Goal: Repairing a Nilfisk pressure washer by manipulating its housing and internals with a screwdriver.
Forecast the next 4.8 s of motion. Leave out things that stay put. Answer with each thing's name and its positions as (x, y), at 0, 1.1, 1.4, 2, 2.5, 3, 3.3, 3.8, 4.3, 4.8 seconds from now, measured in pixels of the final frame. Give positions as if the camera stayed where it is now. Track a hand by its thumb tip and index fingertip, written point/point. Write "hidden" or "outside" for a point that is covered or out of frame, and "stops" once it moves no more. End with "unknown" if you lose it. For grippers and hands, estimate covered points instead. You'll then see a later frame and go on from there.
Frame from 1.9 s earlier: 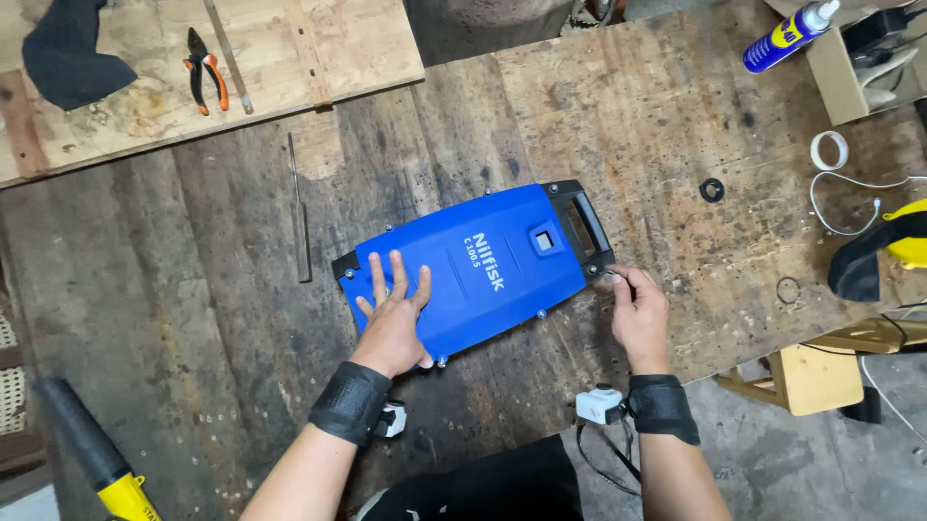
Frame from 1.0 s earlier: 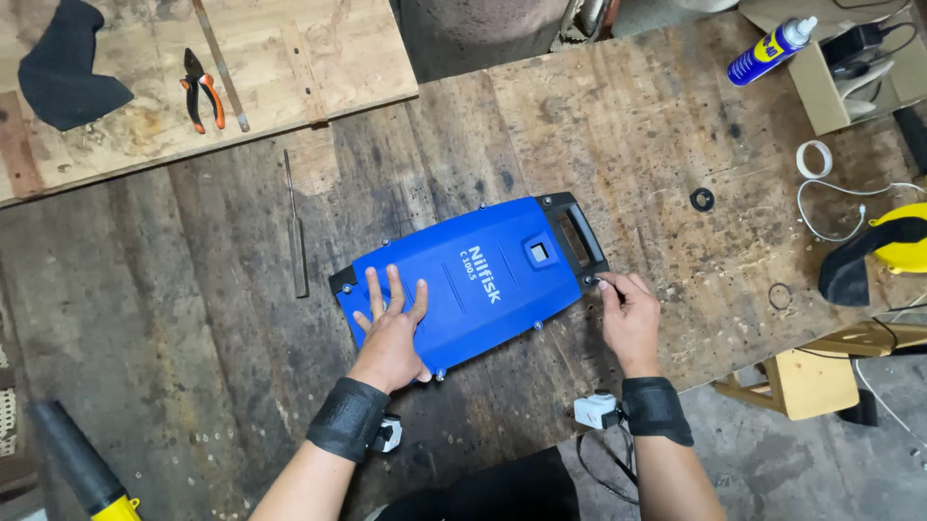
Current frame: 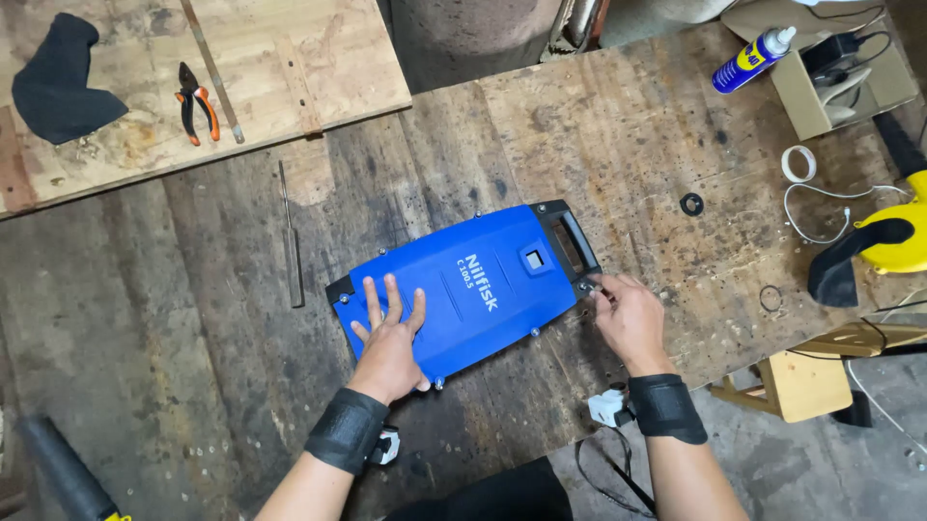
small metal hex key: (592, 287) (594, 283) (595, 283) (578, 310) (599, 287) (597, 313) (605, 307) (618, 297) (579, 374) (580, 364)
right hand: (594, 295)/(592, 284) (588, 277)/(597, 255) (612, 279)/(623, 272) (581, 331)/(573, 320) (600, 261)/(605, 258) (601, 341)/(609, 341) (557, 295)/(559, 290) (623, 291)/(636, 296) (586, 387)/(584, 369) (587, 367)/(590, 363)

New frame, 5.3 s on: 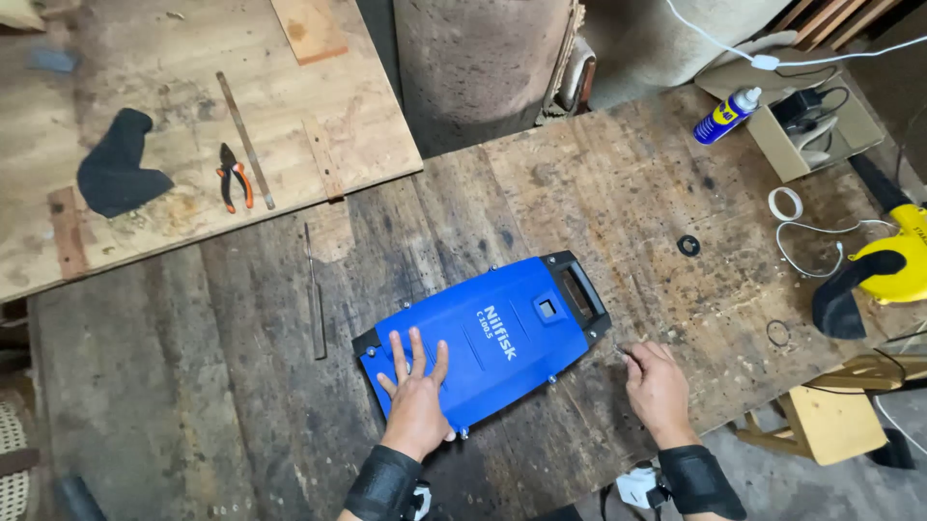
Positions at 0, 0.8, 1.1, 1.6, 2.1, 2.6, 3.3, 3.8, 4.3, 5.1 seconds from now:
blue Nilfisk pressure washer: (484, 343) (475, 342) (482, 346) (473, 347) (468, 343) (469, 348) (418, 355) outside outside outside
small metal hex key: (626, 355) (604, 337) (609, 336) (618, 311) (610, 340) (613, 328) (463, 328) (360, 328) (352, 385) (343, 395)
left hand: (448, 438)/(444, 344) (447, 436)/(445, 342) (449, 410)/(449, 344) (438, 405)/(445, 341) (431, 405)/(441, 344) (430, 413)/(438, 345) (413, 447)/(323, 400) outside outside outside
right hand: (628, 357)/(623, 345) (613, 349)/(613, 343) (616, 342)/(614, 333) (621, 312)/(631, 315) (623, 349)/(624, 342) (623, 328)/(629, 326) unknown

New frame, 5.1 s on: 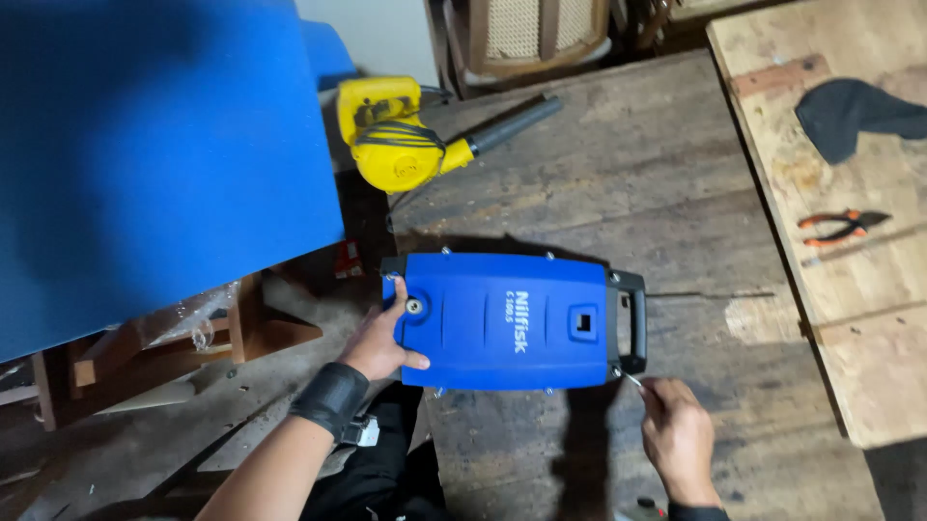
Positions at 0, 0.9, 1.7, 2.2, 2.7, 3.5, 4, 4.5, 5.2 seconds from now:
blue Nilfisk pressure washer: (513, 321) (508, 325) (550, 338) (552, 341) (543, 333) (548, 333) (521, 319) (502, 310) (550, 351)
small metal hex key: (632, 379) (603, 384) (657, 406) (666, 400) (660, 393) hidden hidden (665, 394) (666, 390)
left hand: (425, 368)/(397, 275) (424, 360)/(408, 272) (459, 310)/(506, 229) (460, 308)/(508, 227) stops
right hand: (645, 387)/(644, 384) (600, 389)/(602, 390) (667, 425)/(668, 420) (676, 415)/(675, 409) (669, 415)/(669, 405) (629, 394)/(637, 387) (662, 371)/(675, 361) (657, 401)/(674, 384) (678, 378)/(677, 380)

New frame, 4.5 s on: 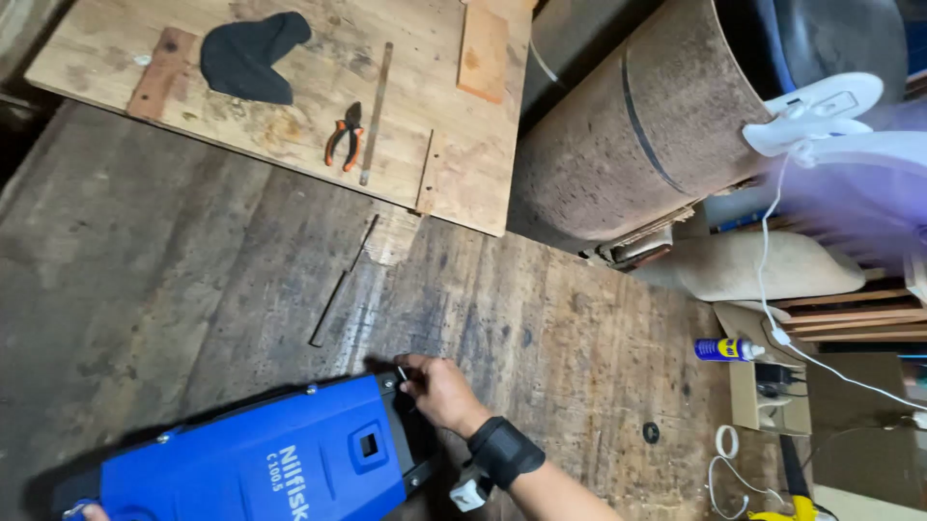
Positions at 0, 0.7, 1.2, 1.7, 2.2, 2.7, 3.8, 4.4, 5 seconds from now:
blue Nilfisk pressure washer: (261, 466) (307, 494) (307, 468) (307, 478) (313, 473) (309, 474) (310, 473) (305, 476) (304, 493)
small metal hex key: (401, 373) (399, 370) (356, 323) (340, 333) (336, 325) (341, 325) (343, 324) (339, 316) (336, 310)
left hand: outside/(144, 463) outside outside outside outside outside outside outside outside
right hand: (404, 384)/(396, 360) (392, 355)/(394, 355) (388, 321)/(386, 319) (362, 316)/(351, 314) (357, 310)/(346, 309) (369, 322)/(362, 316) (368, 332)/(366, 326) (317, 372)/(316, 362) (328, 286)/(334, 286)

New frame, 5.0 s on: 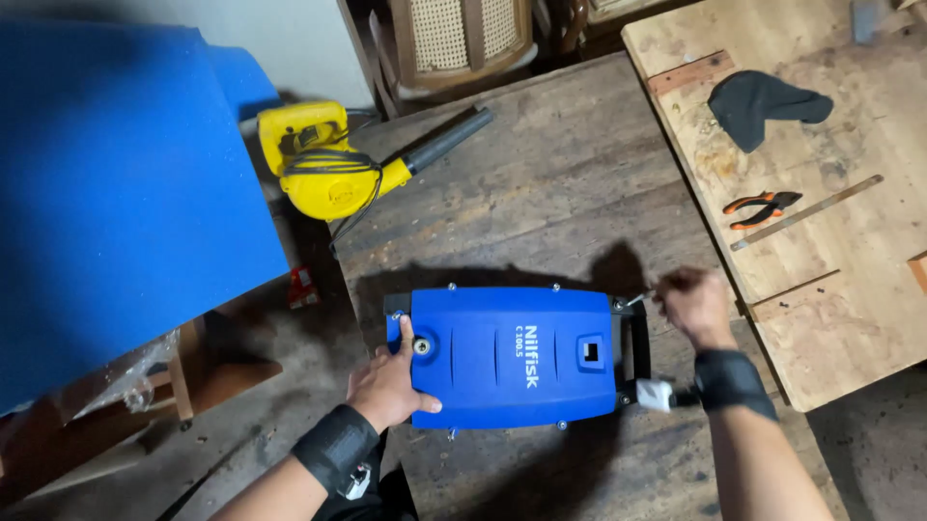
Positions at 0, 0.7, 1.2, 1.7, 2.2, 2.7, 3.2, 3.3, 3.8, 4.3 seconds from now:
blue Nilfisk pressure washer: (517, 357) (514, 355) (524, 352) (536, 355) (519, 358) (514, 357) (515, 360) (515, 355) (518, 358) (537, 361)
small metal hex key: (636, 300) (641, 294) (645, 290) (642, 316) (636, 317) (630, 318) hidden hidden hidden hidden
left hand: (438, 412)/(397, 312) (436, 407)/(397, 308) (438, 406)/(399, 306) (450, 404)/(411, 306) (438, 411)/(402, 315) (437, 408)/(402, 311) (436, 410)/(400, 312) (436, 409)/(400, 312) (439, 407)/(404, 311) (444, 373)/(452, 277)
right hand: (654, 282)/(655, 286) (595, 333)/(602, 328) (659, 280)/(666, 275) (637, 340)/(646, 342) (604, 272)/(614, 273) (648, 342)/(654, 344) (594, 334)/(599, 309) (588, 328)/(597, 299) (598, 322)/(606, 307) (646, 406)/(642, 389)

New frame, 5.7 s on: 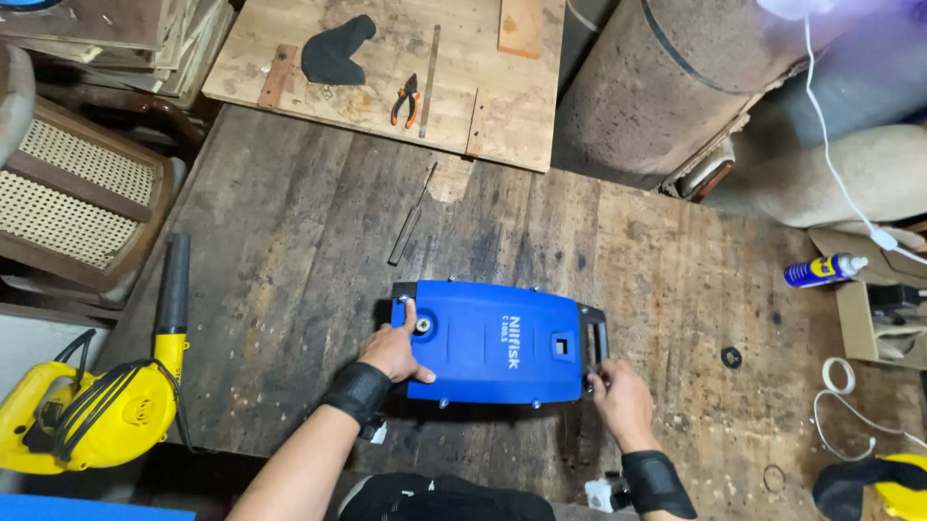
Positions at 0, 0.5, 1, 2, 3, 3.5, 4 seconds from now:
blue Nilfisk pressure washer: (498, 343) (527, 349) (508, 375) (504, 367) (523, 346) stops
small metal hex key: (592, 375) (648, 422) (657, 460) (637, 444) (582, 406) (536, 410) (532, 406)
left hand: (431, 385)/(403, 294) (456, 356)/(459, 266) (447, 468)/(425, 425) (441, 312)/(480, 277) (489, 418)/(464, 383) (481, 415)/(493, 348) (481, 411)/(493, 345)
right hand: (590, 375)/(598, 373) (651, 433)/(652, 425) (657, 460)/(656, 451) (647, 437)/(648, 427) (601, 415)/(597, 406) (557, 407)/(549, 404) (548, 397)/(542, 397)

